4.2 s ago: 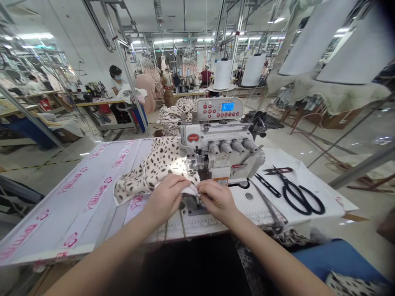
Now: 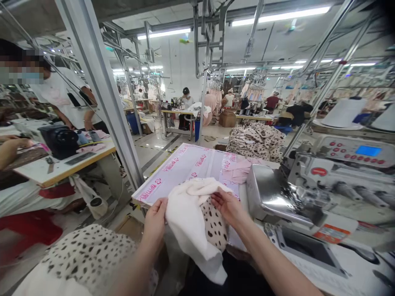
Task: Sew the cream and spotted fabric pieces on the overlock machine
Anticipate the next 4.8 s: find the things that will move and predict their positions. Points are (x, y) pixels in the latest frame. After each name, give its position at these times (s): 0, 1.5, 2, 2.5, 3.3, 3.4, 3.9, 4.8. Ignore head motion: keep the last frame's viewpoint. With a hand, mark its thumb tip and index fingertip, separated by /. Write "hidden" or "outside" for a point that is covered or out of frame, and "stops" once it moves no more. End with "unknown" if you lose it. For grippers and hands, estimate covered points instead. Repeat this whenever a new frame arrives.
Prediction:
spotted and cream hood piece with ears: (197, 220) (169, 170) (175, 197) (202, 209) (204, 208) (206, 208) (209, 214) (210, 229)
right hand: (217, 188)/(219, 190) (181, 209)/(175, 188) (188, 246)/(183, 241) (224, 176)/(226, 184) (231, 186)/(233, 195) (232, 189)/(234, 197) (243, 214)/(244, 220) (253, 238)/(253, 247)

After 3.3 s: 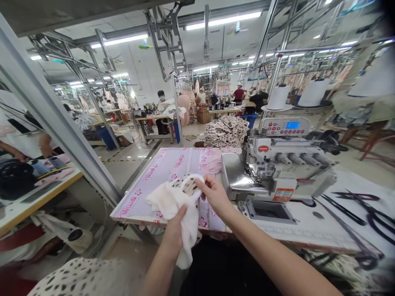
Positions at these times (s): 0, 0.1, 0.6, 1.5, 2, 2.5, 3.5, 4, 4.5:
spotted and cream hood piece with ears: (179, 206) (181, 205) (185, 210) (189, 223) (161, 178) (153, 157) (159, 201) (161, 201) (204, 236)
left hand: (189, 205)/(185, 197) (191, 204)/(187, 196) (174, 196)/(186, 190) (160, 205)/(172, 197) (158, 161)/(160, 149) (102, 122)/(107, 117) (203, 185)/(198, 179) (204, 181)/(205, 174) (200, 174)/(195, 171)
right hand: (196, 179)/(201, 187) (198, 181)/(203, 188) (210, 201)/(214, 206) (224, 218)/(227, 226) (174, 229)/(174, 207) (191, 132)/(190, 133) (181, 237)/(178, 237) unknown

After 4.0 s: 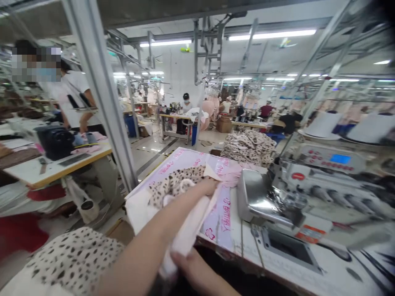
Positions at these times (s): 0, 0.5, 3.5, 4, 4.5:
spotted and cream hood piece with ears: (172, 197) (204, 247) hidden (224, 274) outside
plain cream fabric piece: hidden hidden hidden outside (240, 213)
left hand: (218, 191)/(220, 184) (215, 182)/(210, 177) unknown

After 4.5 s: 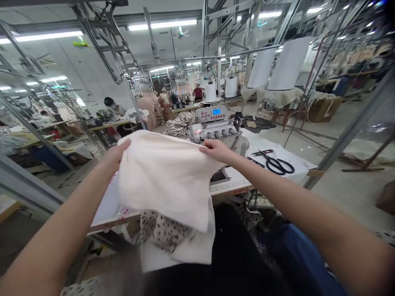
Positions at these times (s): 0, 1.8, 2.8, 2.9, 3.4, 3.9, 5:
spotted and cream hood piece with ears: (173, 237) (170, 189) (202, 170) hidden hidden hidden hidden
plain cream fabric piece: (168, 177) (169, 236) (172, 192) (178, 203) (184, 200) (185, 191) (186, 189)
left hand: (132, 141)/(136, 145) (191, 199)/(192, 200) (174, 140)/(175, 140) (185, 153)/(183, 155) (193, 157)/(193, 158) (195, 160)/(191, 163) (195, 158)/(196, 159)
right hand: (202, 149)/(204, 153) (209, 190)/(206, 194) (196, 214)/(187, 212) (202, 212)/(193, 211) (210, 193)/(210, 193) (204, 201)/(206, 210) (203, 158)/(206, 160)

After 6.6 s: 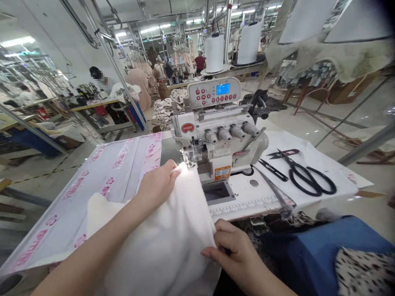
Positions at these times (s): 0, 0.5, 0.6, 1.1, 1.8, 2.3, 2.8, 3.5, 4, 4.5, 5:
spotted and cream hood piece with ears: hidden hidden hidden (193, 286) (153, 242) (153, 241) (155, 255) (153, 250) outside outside outside
plain cream fabric piece: (164, 238) (158, 233) (156, 234) (156, 228) (140, 178) (149, 163) (136, 178) (127, 167) (140, 258) outside outside
left hand: (177, 171)/(174, 173) (175, 154)/(173, 153) (175, 150)/(175, 148) (142, 238)/(151, 205) (144, 208)/(131, 189) (138, 156)/(141, 158) (139, 213)/(137, 191) (52, 180)/(69, 169) outside outside outside
right hand: (204, 245)/(225, 259) (198, 213)/(212, 225) (195, 206)/(209, 218) (196, 252)/(199, 253) (191, 293)/(197, 278) (193, 292)/(187, 286) outside outside outside outside outside

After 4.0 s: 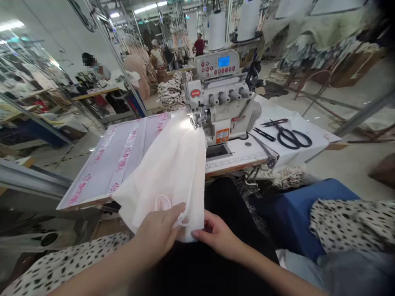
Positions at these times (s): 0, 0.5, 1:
spotted and cream hood piece with ears: (194, 226) (198, 250) (198, 249)
plain cream fabric piece: (167, 177) (168, 187) (168, 186)
left hand: (175, 220)/(186, 206) (188, 230)/(195, 227) (192, 234)/(200, 229)
right hand: (192, 235)/(186, 220) (198, 234)/(197, 241) (199, 233)/(194, 242)

